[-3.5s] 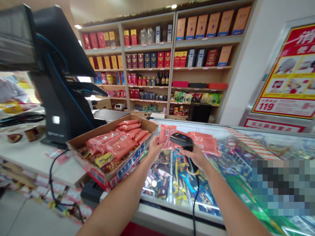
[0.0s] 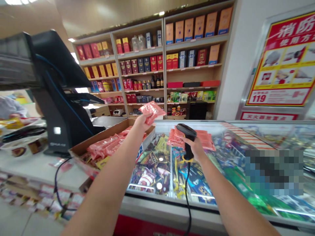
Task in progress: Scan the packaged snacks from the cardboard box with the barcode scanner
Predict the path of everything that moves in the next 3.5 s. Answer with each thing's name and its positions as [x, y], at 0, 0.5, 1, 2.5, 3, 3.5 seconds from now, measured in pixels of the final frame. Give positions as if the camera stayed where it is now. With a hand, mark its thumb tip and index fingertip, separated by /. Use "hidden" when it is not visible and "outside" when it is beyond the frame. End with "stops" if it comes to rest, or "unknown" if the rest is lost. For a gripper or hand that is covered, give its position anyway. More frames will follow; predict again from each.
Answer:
black barcode scanner: [188, 136] [184, 142] [179, 145] [202, 130] [196, 132] [188, 137]
pink snack packets: [152, 111] [157, 139] [155, 137] [184, 131] stops
pink snack packets: [130, 130] [130, 130] [130, 130] [130, 130] [148, 129] [161, 127]
left hand: [152, 115]/[150, 113] [159, 138]/[157, 137] [159, 137]/[157, 137] unknown
right hand: [181, 138]/[184, 142] [181, 149]/[183, 148] [178, 154]/[178, 150] [197, 130]/[197, 132] [191, 133]/[191, 135] [183, 139]/[184, 140]

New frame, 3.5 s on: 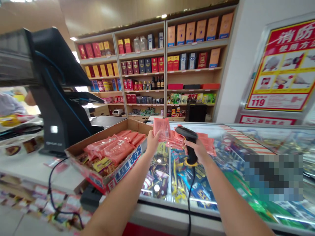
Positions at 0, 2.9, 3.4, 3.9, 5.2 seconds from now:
black barcode scanner: [188, 139] [196, 135] [193, 136] [192, 136] [180, 142]
pink snack packets: [161, 128] [185, 131] stops
pink snack packets: [131, 136] [131, 136] [141, 126] [155, 112] [162, 140]
left hand: [160, 130]/[157, 132] [136, 125]/[132, 128] unknown
right hand: [183, 141]/[184, 142] [192, 135]/[192, 136] [189, 137]/[189, 137] [188, 137]/[188, 137] [176, 149]/[179, 149]

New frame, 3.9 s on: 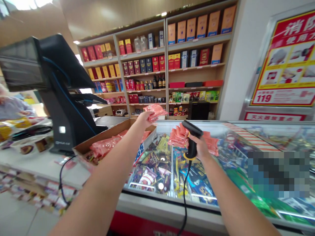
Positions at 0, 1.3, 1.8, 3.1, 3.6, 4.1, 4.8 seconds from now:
black barcode scanner: [192, 134] [181, 140] [208, 129] [195, 133] [191, 135] [191, 136] [183, 141]
pink snack packets: [155, 111] [163, 138] [175, 131] [189, 128] stops
pink snack packets: hidden [125, 134] [125, 134] [125, 134] [128, 131] [138, 98] [161, 134]
left hand: [158, 115]/[155, 112] [165, 145]/[159, 131] [173, 132]/[168, 127] unknown
right hand: [188, 135]/[188, 135] [177, 146]/[180, 147] [204, 130]/[201, 130] [191, 135]/[190, 134] [186, 137]/[186, 137] [186, 137]/[187, 138] [180, 147]/[182, 146]

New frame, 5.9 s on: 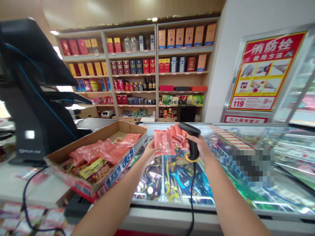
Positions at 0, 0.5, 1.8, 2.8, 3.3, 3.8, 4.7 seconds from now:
black barcode scanner: [191, 135] [240, 143] [175, 144] [172, 146] [172, 147] [209, 139] [228, 153]
pink snack packets: [164, 142] [205, 153] [203, 158] stops
pink snack packets: [130, 140] [130, 140] [132, 136] [153, 140] [154, 140] [182, 147] [208, 160]
left hand: [164, 149]/[161, 140] [197, 157]/[196, 148] [130, 134]/[127, 133] [151, 143]/[146, 138] [152, 143]/[147, 139] [177, 148]/[173, 142] [207, 175]/[205, 156]
right hand: [187, 136]/[186, 137] [233, 143]/[230, 143] [170, 146]/[171, 147] [169, 154]/[171, 152] [169, 155]/[171, 152] [203, 139]/[202, 140] [221, 155]/[217, 154]

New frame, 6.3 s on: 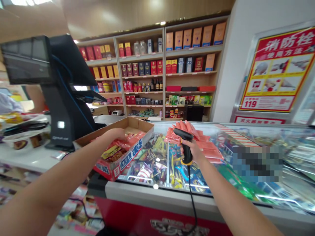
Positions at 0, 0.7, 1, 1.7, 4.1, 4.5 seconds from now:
pink snack packets: [128, 140] [165, 132] [163, 140] [163, 141] [205, 145] [205, 145]
pink snack packets: [119, 138] [119, 138] [119, 138] [119, 138] [154, 123] [161, 138]
left hand: [130, 138]/[125, 135] [158, 135]/[156, 131] [160, 143]/[157, 140] [160, 143]/[157, 140] [149, 126]/[148, 124] [156, 138]/[154, 135]
right hand: [182, 140]/[181, 141] [184, 145]/[183, 145] [182, 148]/[182, 148] [181, 148]/[182, 149] [180, 142]/[180, 144] [178, 145]/[180, 146]

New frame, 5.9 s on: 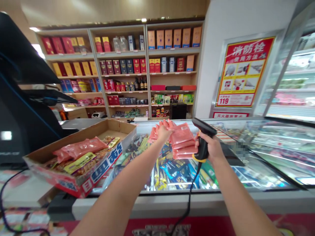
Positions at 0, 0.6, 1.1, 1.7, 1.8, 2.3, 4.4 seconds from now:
black barcode scanner: [204, 134] [180, 136] [159, 140] [160, 141] [160, 141] [160, 141] [186, 134]
pink snack packets: [80, 149] [80, 149] [81, 149] [105, 141] [105, 141] [139, 141] [175, 134]
left hand: [173, 131]/[169, 130] [151, 128]/[147, 128] [89, 146]/[80, 145] [106, 133]/[107, 133] [106, 131]/[108, 131] [131, 137]/[134, 138] [150, 122]/[149, 123]
right hand: [198, 132]/[198, 135] [174, 137]/[175, 142] [154, 144]/[156, 148] [155, 144]/[157, 147] [155, 144]/[157, 147] [156, 146]/[158, 145] [179, 136]/[179, 139]

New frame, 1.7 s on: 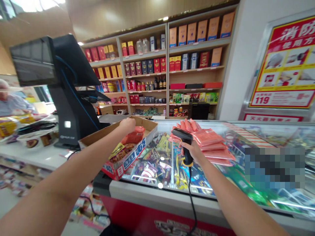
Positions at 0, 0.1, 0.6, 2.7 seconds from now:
black barcode scanner: [185, 140] [185, 140] [185, 140] [216, 135]
pink snack packets: [133, 135] [134, 135] [164, 138] [202, 134]
left hand: [132, 128]/[133, 128] [133, 126]/[134, 126] [154, 133]/[156, 135] [172, 120]/[171, 121]
right hand: [179, 142]/[181, 146] [179, 142]/[181, 145] [181, 144]/[181, 144] [208, 137]/[207, 140]

